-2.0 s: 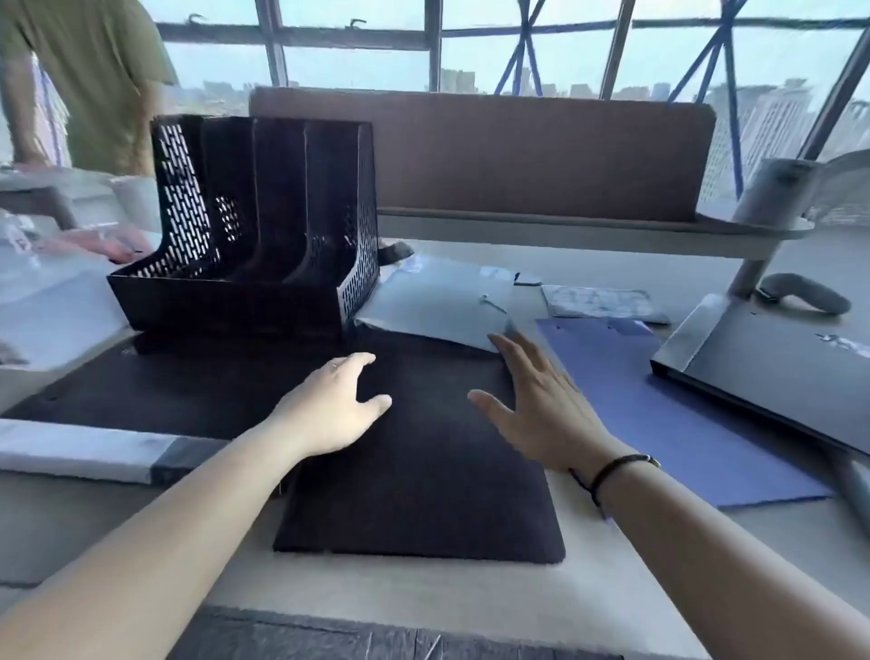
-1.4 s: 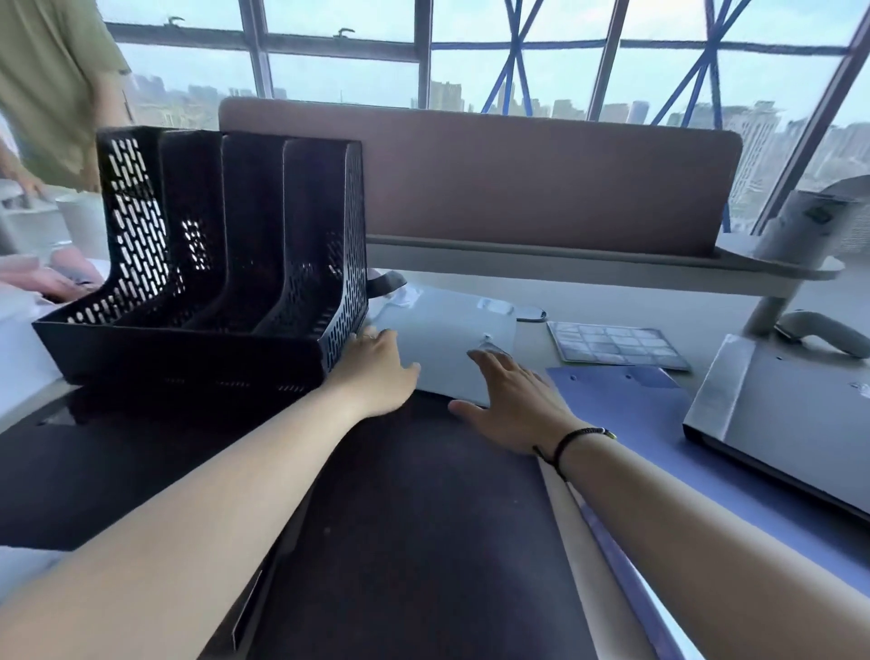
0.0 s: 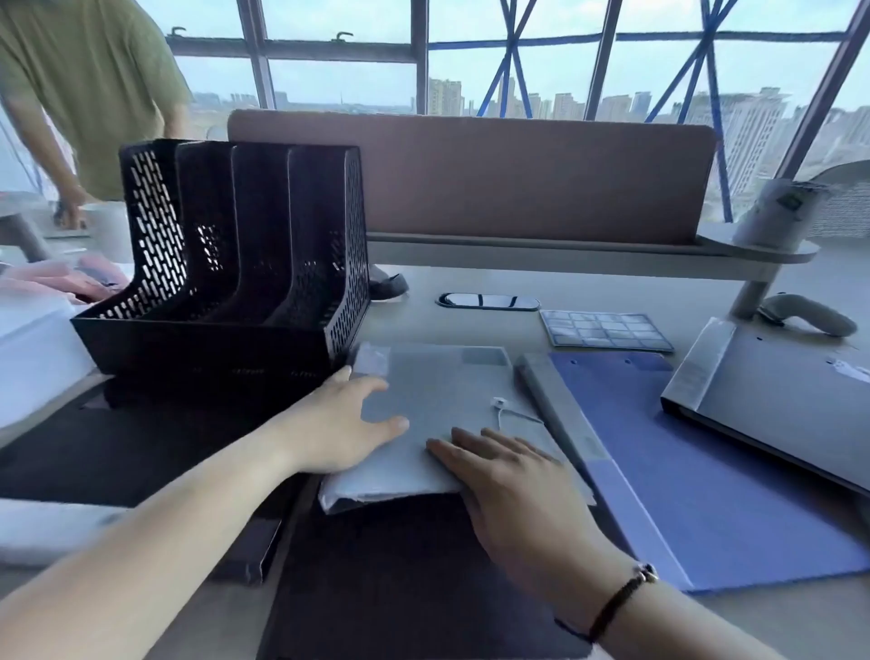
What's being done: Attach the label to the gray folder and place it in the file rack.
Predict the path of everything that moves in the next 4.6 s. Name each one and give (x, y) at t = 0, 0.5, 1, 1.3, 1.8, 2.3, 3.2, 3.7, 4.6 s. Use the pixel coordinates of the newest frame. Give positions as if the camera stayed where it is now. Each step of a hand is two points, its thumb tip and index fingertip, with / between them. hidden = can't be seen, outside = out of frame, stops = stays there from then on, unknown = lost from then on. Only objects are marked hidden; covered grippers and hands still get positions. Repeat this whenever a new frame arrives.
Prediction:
translucent gray folder: (438, 419) (437, 484) (430, 490) (411, 500) stops
sheet of blue-bordered labels: (604, 329) (604, 329) (604, 329) (604, 329) (604, 329) (612, 324) (479, 365) (458, 361) (466, 384)
left hand: (411, 418)/(390, 376) (416, 499)/(386, 420) (450, 464)/(431, 402) (487, 385)/(470, 340) (516, 343)/(495, 318) (520, 336)/(501, 335) (435, 366)/(438, 359) (440, 387)/(445, 372) (437, 407)/(433, 352)
right hand: (463, 497)/(434, 455) (456, 532)/(471, 450) (464, 493)/(476, 431) (538, 366)/(559, 341) (547, 336)/(572, 342) (568, 321)/(579, 334) (476, 388)/(480, 377) (443, 401)/(453, 373) (454, 410)/(462, 391)

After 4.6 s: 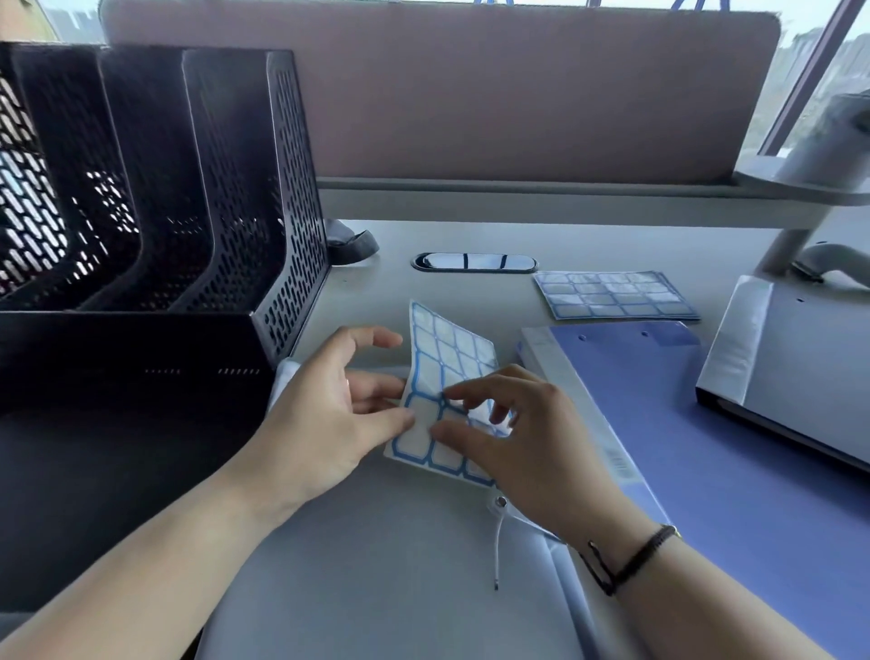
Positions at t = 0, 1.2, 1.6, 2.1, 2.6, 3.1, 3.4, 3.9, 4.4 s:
sheet of blue-bordered labels: (449, 392) (436, 388) (438, 390) (405, 373) (408, 317) (422, 309) stops
small blue-bordered label: hidden (428, 432) (437, 437) (413, 415) (506, 344) (493, 350) (465, 374) (454, 366) (445, 377)
left hand: (409, 420)/(401, 345) (427, 419)/(433, 388) (430, 413)/(427, 389) (377, 369)/(384, 378) (361, 297)/(375, 299) (421, 379)/(413, 342) (398, 404)/(395, 372) (443, 365)/(430, 374) (429, 364)/(428, 377)
right hand: (432, 427)/(443, 397) (447, 408)/(447, 401) (450, 408)/(453, 406) (445, 408)/(452, 410) (521, 356)/(519, 356) (517, 361)/(506, 360) (499, 378)/(480, 377) (490, 374)/(470, 375) (455, 353)/(493, 382)

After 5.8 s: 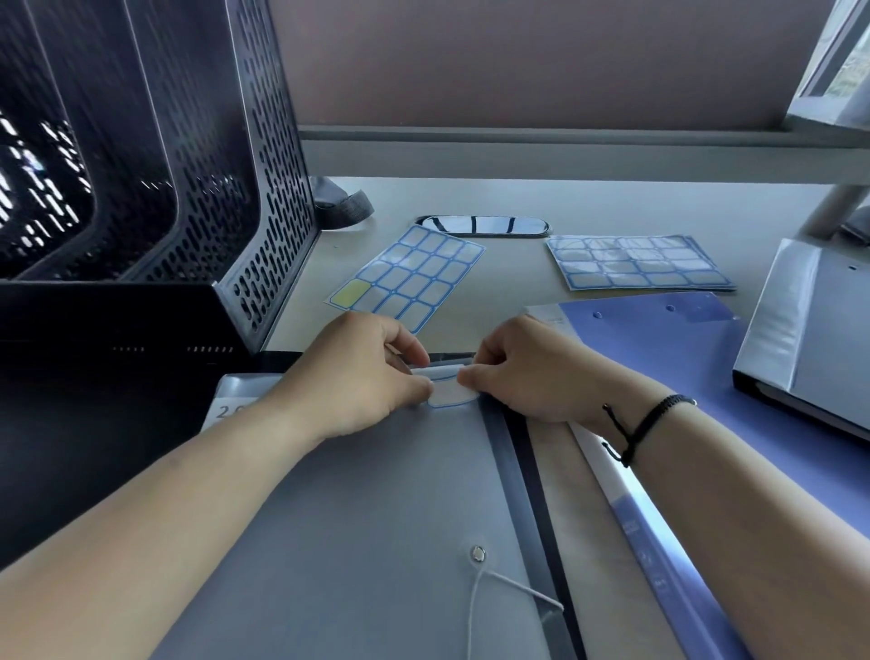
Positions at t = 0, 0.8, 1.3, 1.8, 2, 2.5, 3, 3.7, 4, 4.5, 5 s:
translucent gray folder: (347, 551) (347, 551) (347, 551) (347, 551) (347, 551) (347, 551) (347, 551) (347, 551) (343, 575) (347, 582) (152, 386)
small blue-bordered label: (449, 391) (446, 394) (456, 393) (447, 401) (449, 404) (446, 404) (447, 407) (449, 413) (445, 427) (429, 436) (189, 75)
left hand: (432, 387)/(426, 368) (435, 390)/(421, 376) (434, 396)/(445, 395) (409, 417)/(469, 377) (402, 419)/(465, 382) (405, 431)/(469, 380) (404, 442)/(448, 403) (318, 463)/(304, 372) (264, 488)/(231, 466) (167, 570)/(205, 500) outside
right hand: (460, 368)/(494, 384) (464, 374)/(491, 390) (484, 376)/(466, 371) (520, 422)/(440, 397) (526, 419)/(455, 396) (505, 415)/(441, 396) (521, 424)/(468, 414) (477, 490)/(463, 432) (446, 514)/(448, 452) (441, 499)/(469, 480) (325, 432)/(382, 309)

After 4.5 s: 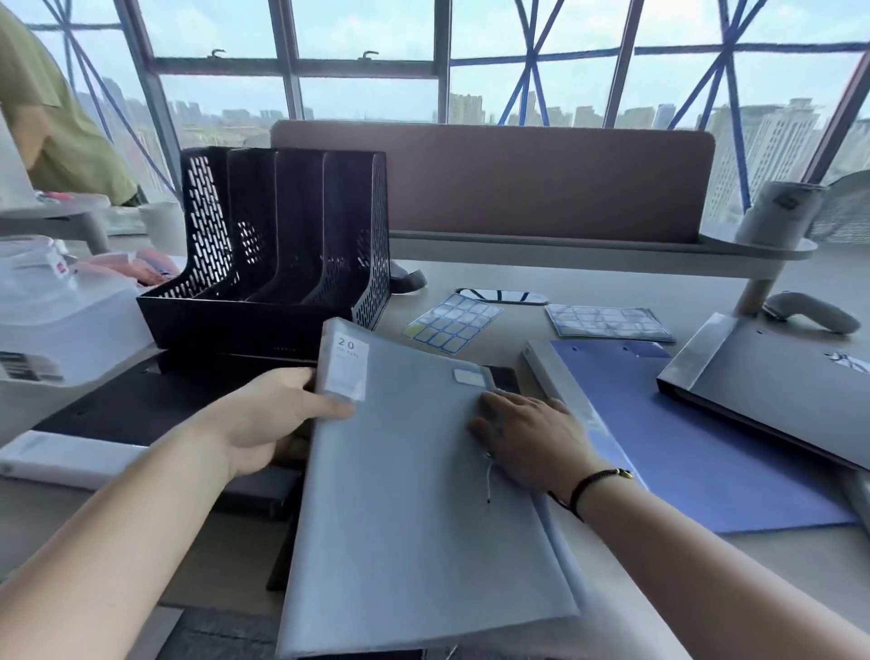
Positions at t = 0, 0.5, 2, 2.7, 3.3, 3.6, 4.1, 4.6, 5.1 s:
translucent gray folder: (415, 476) (345, 342) (119, 134) (92, 144) (66, 136) (128, 164) (189, 199) (174, 228) (180, 231)
small blue-bordered label: (469, 378) (401, 222) (132, 14) (100, 13) outside (134, 48) (224, 121) (190, 142) (192, 143)
left hand: (352, 414)/(362, 394) (253, 273)/(275, 262) (43, 116)/(14, 98) outside outside (47, 126)/(30, 110) (129, 178)/(113, 166) (127, 235)/(105, 220) (138, 243)/(103, 210)
right hand: (473, 418)/(488, 421) (422, 365)/(448, 318) (159, 251)/(189, 214) (128, 251)/(160, 221) (108, 246)/(138, 214) (135, 243)/(167, 213) (150, 266)/(185, 226) (151, 284)/(175, 250) (171, 288)/(185, 242)

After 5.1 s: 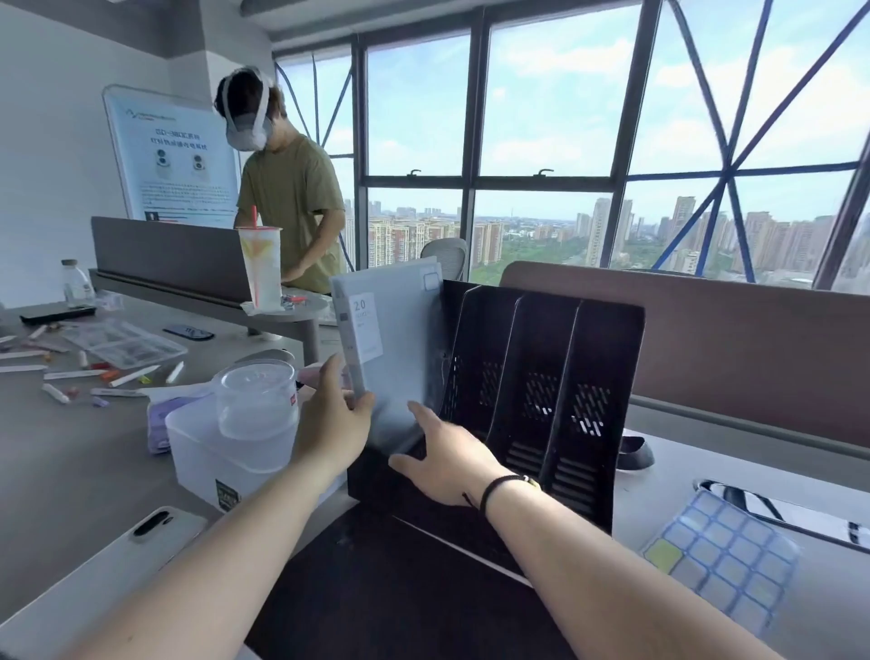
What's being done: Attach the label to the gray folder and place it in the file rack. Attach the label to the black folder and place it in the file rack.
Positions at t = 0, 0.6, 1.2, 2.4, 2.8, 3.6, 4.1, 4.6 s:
translucent gray folder: (394, 361) (386, 337) stops
sheet of blue-bordered labels: (723, 558) (723, 558) (723, 558) (723, 558) (723, 558) (738, 563) (737, 559) outside
left hand: (370, 392)/(348, 353) (590, 646)/(574, 569) outside outside/(766, 649) (744, 606)/(664, 549) (738, 591)/(685, 512) (730, 605)/(715, 563) outside
right hand: (392, 454)/(412, 394) (590, 603)/(579, 526) outside outside outside/(773, 589) (765, 652)/(756, 598) outside/(767, 613) outside/(809, 638)

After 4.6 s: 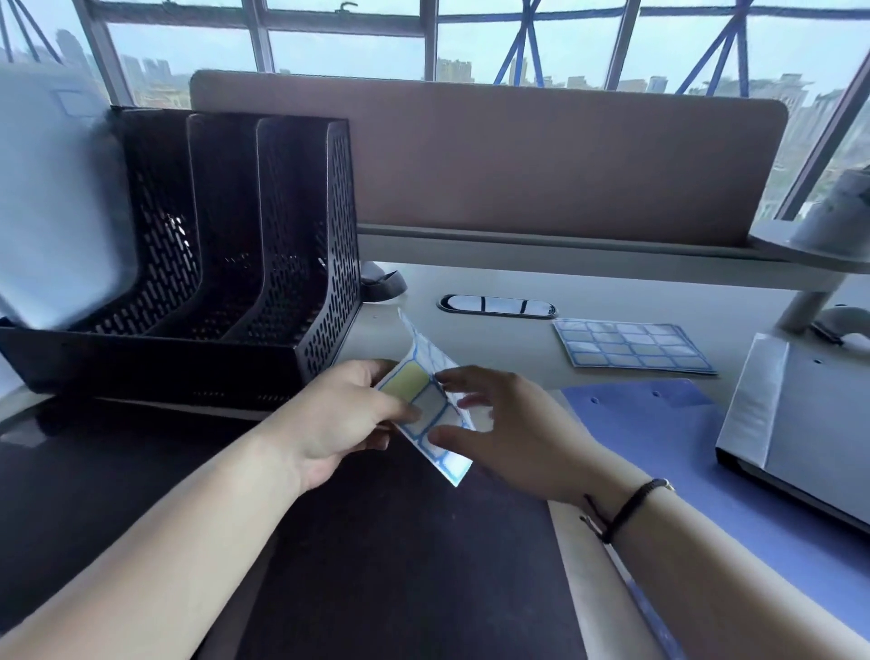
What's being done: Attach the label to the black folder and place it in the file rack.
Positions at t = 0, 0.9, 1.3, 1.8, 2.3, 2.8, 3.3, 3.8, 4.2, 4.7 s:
sheet of blue-bordered labels: (432, 401) (446, 413) (448, 421) (448, 429) (448, 417) (450, 416) (442, 411) (401, 367) (409, 370) (409, 370)
small blue-bordered label: (424, 408) (428, 425) (428, 424) (434, 431) (436, 430) (438, 433) (423, 426) (468, 394) (511, 431) (504, 448)
left hand: (419, 415)/(435, 391) (427, 387)/(446, 399) (431, 395)/(450, 405) (438, 392)/(447, 411) (433, 382)/(448, 405) (435, 390)/(426, 378) (413, 384)/(401, 368) (376, 379)/(367, 361) (422, 418)/(406, 386) (460, 471)/(483, 450)
right hand: (430, 429)/(431, 371) (443, 418)/(443, 391) (440, 416)/(442, 398) (439, 411)/(450, 402) (448, 406)/(451, 401) (450, 411)/(453, 413) (447, 422)/(450, 424) (485, 386)/(491, 393) (525, 417)/(536, 427) (520, 445)/(532, 412)

